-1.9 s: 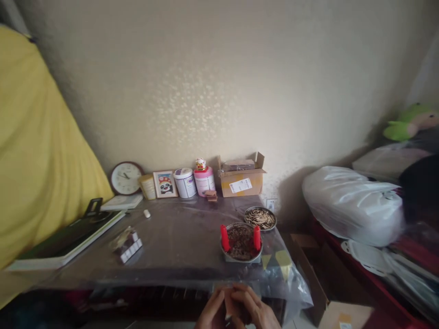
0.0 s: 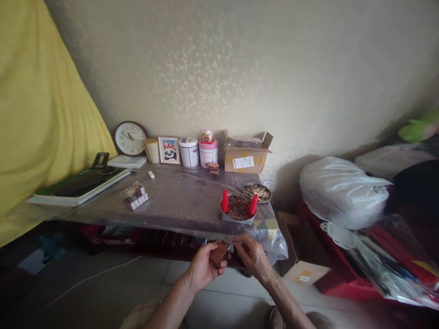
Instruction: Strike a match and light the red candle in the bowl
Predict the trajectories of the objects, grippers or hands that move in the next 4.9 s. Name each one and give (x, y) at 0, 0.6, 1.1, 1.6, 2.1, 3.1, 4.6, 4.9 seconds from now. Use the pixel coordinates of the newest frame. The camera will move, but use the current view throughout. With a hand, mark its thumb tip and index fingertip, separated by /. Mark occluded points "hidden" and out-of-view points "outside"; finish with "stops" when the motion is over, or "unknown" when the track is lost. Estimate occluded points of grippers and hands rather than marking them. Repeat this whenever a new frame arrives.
small brown matchbox: (219, 253) (221, 269) (218, 280) (224, 260) (221, 255) (219, 250) stops
left hand: (219, 244)/(226, 245) (225, 257)/(234, 259) (229, 270)/(240, 267) (222, 257)/(232, 246) (220, 251)/(231, 240) (216, 247)/(226, 235) (218, 239)/(220, 241) (219, 239)/(221, 242)
right hand: (236, 242)/(233, 245) (235, 261)/(230, 267) (236, 269)/(232, 274) (237, 253)/(240, 258) (239, 243)/(235, 239) (232, 247)/(227, 245) (220, 260)/(221, 245) (222, 258)/(221, 243)

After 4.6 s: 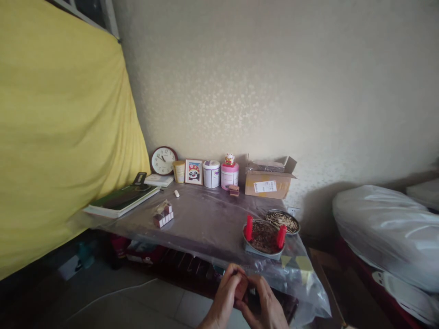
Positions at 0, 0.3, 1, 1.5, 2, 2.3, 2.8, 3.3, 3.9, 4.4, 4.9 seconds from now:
small brown matchbox: (241, 287) (241, 287) (241, 288) (242, 283) (246, 276) (246, 278) (249, 277) (252, 279) (250, 275) stops
left hand: (241, 273)/(243, 276) (242, 274)/(244, 278) (241, 270)/(240, 281) (240, 271)/(245, 272) (242, 272)/(244, 267) (244, 273)/(246, 268) (246, 278)/(248, 269) (248, 280)/(250, 274) (247, 275)/(249, 269) stops
right hand: (243, 301)/(244, 281) (246, 299)/(244, 279) (245, 301)/(244, 282) (246, 295)/(245, 279) (260, 281)/(259, 274) (266, 276)/(263, 273) (266, 276)/(261, 271) stops

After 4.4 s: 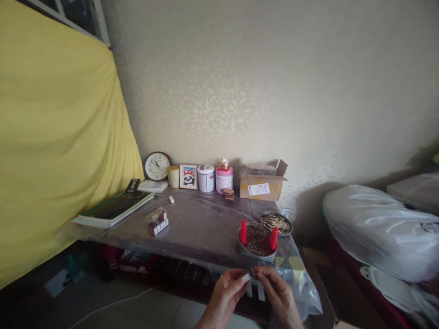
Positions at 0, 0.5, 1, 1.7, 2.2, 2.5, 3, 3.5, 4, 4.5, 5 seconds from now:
small brown matchbox: (245, 278) (246, 278) (242, 283) (249, 283) (250, 288) (253, 295) (253, 294) (250, 288) (227, 290) (219, 278) (221, 238)
wooden matchstick: (252, 274) (255, 274) (257, 276) (260, 276) (265, 279) (261, 288) (262, 289) (262, 288) (284, 263) (295, 241) (292, 223)
left hand: (242, 278)/(243, 272) (244, 277)/(245, 275) (242, 284)/(244, 279) (246, 285)/(247, 283) (246, 288)/(247, 286) (249, 295)/(251, 290) (248, 295)/(250, 288) (248, 290)/(249, 286) (226, 289)/(227, 284) (210, 275)/(215, 270) (213, 239)/(219, 236)
right hand: (258, 275)/(255, 272) (259, 276)/(256, 271) (269, 282)/(264, 277) (272, 288)/(264, 282) (279, 287)/(274, 284) (270, 294)/(264, 289) (271, 295)/(265, 288) (276, 298)/(269, 293) (296, 270)/(290, 270) (304, 246)/(299, 248) (302, 227)/(297, 229)

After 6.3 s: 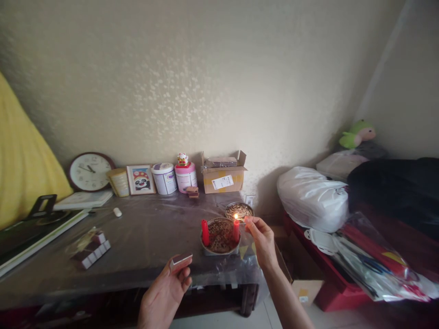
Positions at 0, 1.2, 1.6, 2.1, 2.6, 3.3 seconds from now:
small brown matchbox: (182, 263) (183, 264) (182, 264) (182, 264) (182, 265) (200, 269)
wooden matchstick: (241, 219) (242, 221) (244, 220) (308, 220) (283, 227) (249, 215)
left hand: (170, 267)/(181, 259) (172, 268)/(182, 258) (172, 268)/(183, 259) (172, 268)/(179, 260) (172, 269)/(180, 260) (189, 273)/(196, 265)
right hand: (246, 219)/(247, 224) (248, 221)/(248, 226) (251, 221)/(251, 224) (295, 216)/(294, 223) (292, 221)/(293, 227) (251, 215)/(252, 216)

